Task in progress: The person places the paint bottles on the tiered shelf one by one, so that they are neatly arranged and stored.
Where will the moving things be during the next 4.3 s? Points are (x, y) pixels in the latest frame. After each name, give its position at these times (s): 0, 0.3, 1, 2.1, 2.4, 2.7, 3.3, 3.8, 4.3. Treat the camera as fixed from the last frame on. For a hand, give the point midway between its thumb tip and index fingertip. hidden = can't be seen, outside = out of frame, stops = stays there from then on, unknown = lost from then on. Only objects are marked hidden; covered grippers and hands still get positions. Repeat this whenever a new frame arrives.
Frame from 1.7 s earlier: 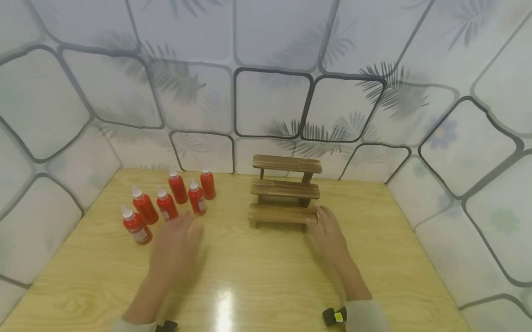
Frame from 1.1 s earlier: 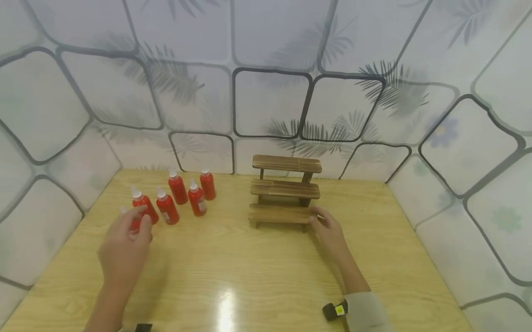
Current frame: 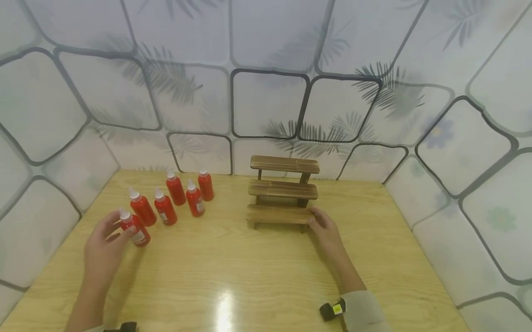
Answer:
red paint bottle with white cap: (136, 230) (136, 230) (151, 215) (231, 171) (243, 156) (254, 149) (258, 147) stops
left hand: (129, 217) (130, 217) (146, 205) (230, 158) (243, 142) (254, 134) (259, 133) (263, 133) (244, 145)

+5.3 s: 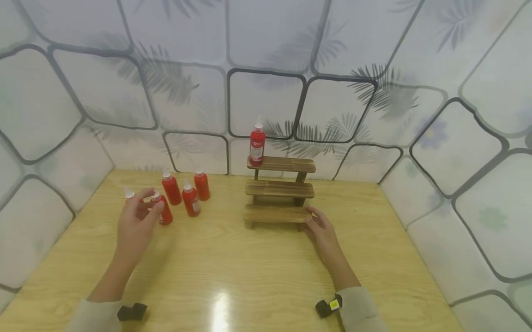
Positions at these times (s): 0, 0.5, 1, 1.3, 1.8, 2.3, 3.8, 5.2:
red paint bottle with white cap: (138, 210) (138, 210) (139, 209) (138, 210) (138, 210) (129, 209) (259, 174) (288, 149)
left hand: (159, 196) (123, 197) (131, 198) (132, 198) (131, 197) (125, 196) (259, 160) (290, 136)

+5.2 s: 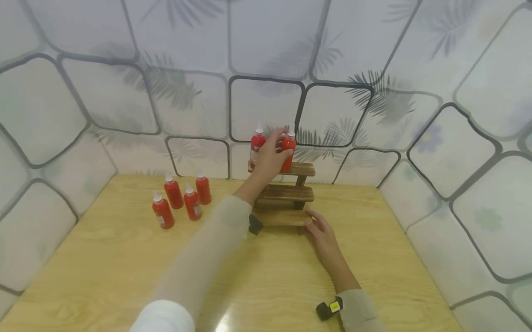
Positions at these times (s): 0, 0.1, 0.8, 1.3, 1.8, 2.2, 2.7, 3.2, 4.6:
left hand: (290, 140) (291, 139) (288, 138) (290, 135) (282, 134) (254, 156) (198, 175) (153, 187) (161, 200)

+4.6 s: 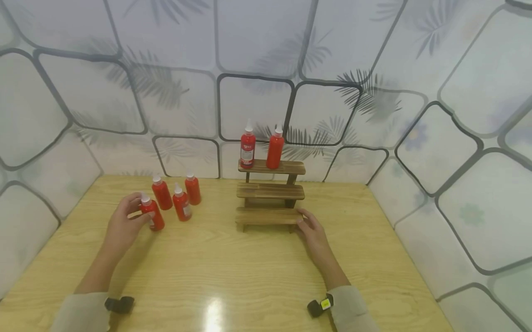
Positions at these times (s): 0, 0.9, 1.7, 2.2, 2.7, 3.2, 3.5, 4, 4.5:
red paint bottle with white cap: (152, 214) (188, 200) (247, 188) (279, 173) (289, 161) (295, 158) (296, 157) (299, 152) (299, 151)
left hand: (149, 202) (188, 188) (248, 174) (282, 159) (292, 148) (299, 145) (300, 142) (302, 140) (302, 137)

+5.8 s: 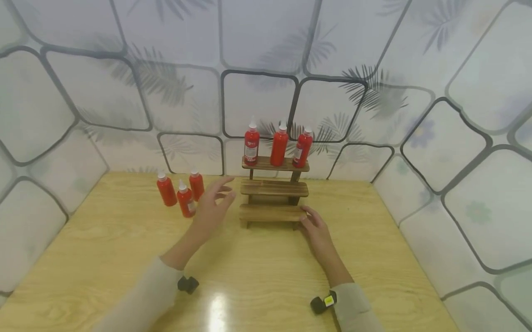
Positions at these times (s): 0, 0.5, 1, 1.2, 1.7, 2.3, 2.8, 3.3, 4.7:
red paint bottle with white cap: (186, 202) (186, 202) (187, 202) (187, 202) (187, 202) (191, 199) (211, 187) (235, 175) (249, 173)
left hand: (235, 185) (183, 184) (183, 189) (184, 190) (185, 192) (189, 187) (211, 175) (235, 162) (253, 161)

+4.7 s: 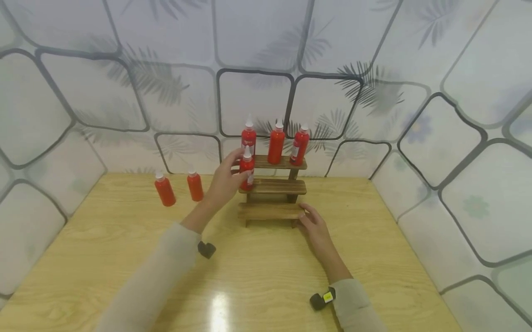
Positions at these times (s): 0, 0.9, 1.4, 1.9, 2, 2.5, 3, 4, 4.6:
red paint bottle with white cap: (195, 186) (195, 186) (195, 186) (195, 186) (195, 186) (195, 186) (200, 188) (240, 198) (272, 187)
left hand: (250, 160) (198, 170) (193, 174) (193, 175) (193, 175) (194, 176) (198, 177) (241, 188) (274, 176)

